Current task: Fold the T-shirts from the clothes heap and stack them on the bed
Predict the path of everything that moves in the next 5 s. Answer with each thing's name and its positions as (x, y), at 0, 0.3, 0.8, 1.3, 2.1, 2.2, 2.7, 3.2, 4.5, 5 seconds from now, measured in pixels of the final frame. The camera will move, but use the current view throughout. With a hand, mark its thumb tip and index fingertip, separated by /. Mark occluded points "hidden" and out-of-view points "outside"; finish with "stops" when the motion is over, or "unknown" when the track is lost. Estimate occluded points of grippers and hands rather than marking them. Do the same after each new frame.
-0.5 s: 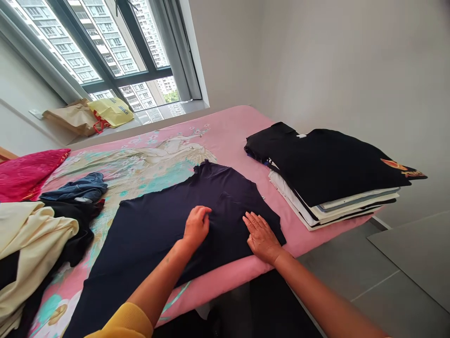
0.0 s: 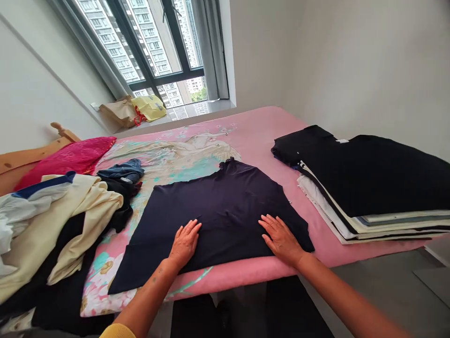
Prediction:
navy T-shirt: (211, 218) (211, 218) (211, 218) (211, 218) (211, 218) (211, 218) (211, 218) (211, 218) (216, 214) (195, 212)
left hand: (197, 235)/(204, 227) (199, 248)/(210, 241) (183, 256)/(197, 243) (198, 271)/(198, 251) (164, 263)/(162, 246) (184, 265)/(185, 246) (230, 271)/(235, 249) (211, 248)/(212, 229) (157, 188)/(157, 186) (221, 183)/(222, 180)
right hand: (264, 235)/(257, 223) (264, 236)/(258, 223) (264, 237)/(258, 224) (264, 239)/(258, 226) (260, 239)/(254, 224) (247, 244)/(241, 229) (261, 250)/(258, 230) (254, 233)/(249, 219) (232, 189)/(233, 179) (231, 187)/(232, 177)

